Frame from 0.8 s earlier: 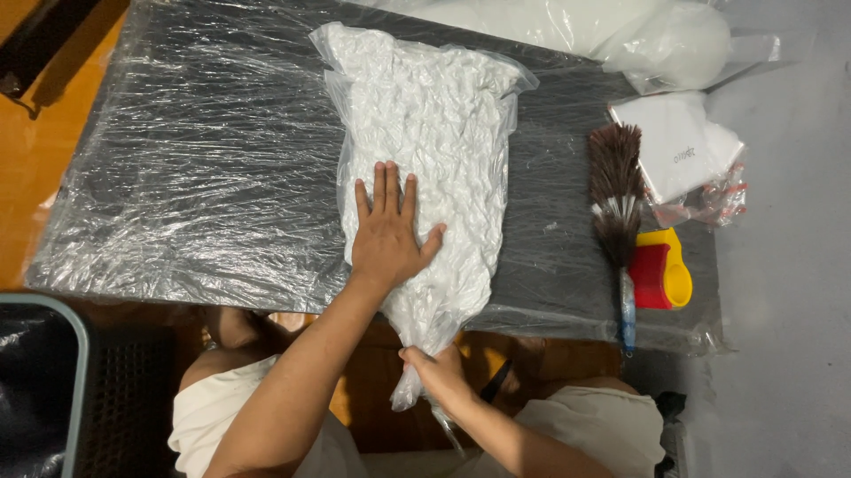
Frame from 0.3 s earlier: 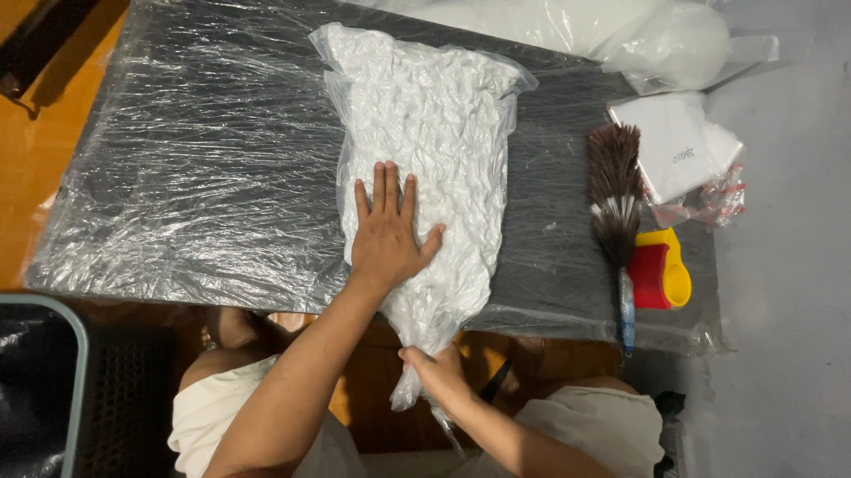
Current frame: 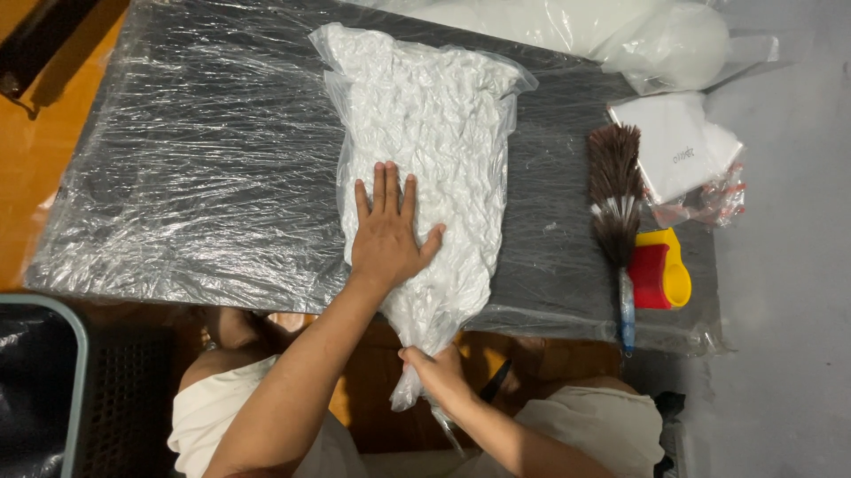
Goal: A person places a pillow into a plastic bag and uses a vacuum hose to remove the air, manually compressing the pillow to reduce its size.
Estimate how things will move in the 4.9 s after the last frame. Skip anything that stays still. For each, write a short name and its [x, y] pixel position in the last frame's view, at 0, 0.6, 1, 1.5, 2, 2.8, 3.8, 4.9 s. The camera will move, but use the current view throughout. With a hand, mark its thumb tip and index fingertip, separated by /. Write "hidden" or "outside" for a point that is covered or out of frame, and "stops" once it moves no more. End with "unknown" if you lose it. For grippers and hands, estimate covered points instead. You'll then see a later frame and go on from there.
left hand: [440, 225]/[406, 176] [440, 225]/[406, 175] [440, 225]/[407, 175] [440, 224]/[406, 175] [440, 225]/[406, 175] [439, 224]/[405, 175] [441, 223]/[408, 174] [405, 208]/[361, 170]
right hand: [409, 355]/[408, 356] [409, 354]/[409, 350] [410, 353]/[410, 348] [409, 353]/[407, 354] [409, 353]/[410, 353] [408, 353]/[408, 353] [407, 353]/[409, 348] [416, 333]/[414, 335]

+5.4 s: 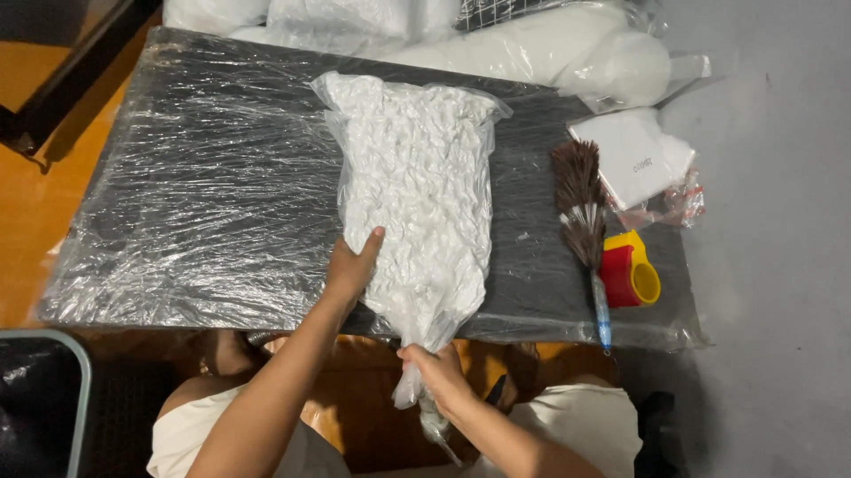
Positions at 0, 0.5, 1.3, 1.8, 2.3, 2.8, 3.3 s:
left hand: [379, 233]/[359, 241] [379, 232]/[358, 238] [379, 230]/[356, 237] [379, 227]/[356, 235] [379, 227]/[354, 236] [372, 228]/[353, 235] [374, 336]/[398, 350]

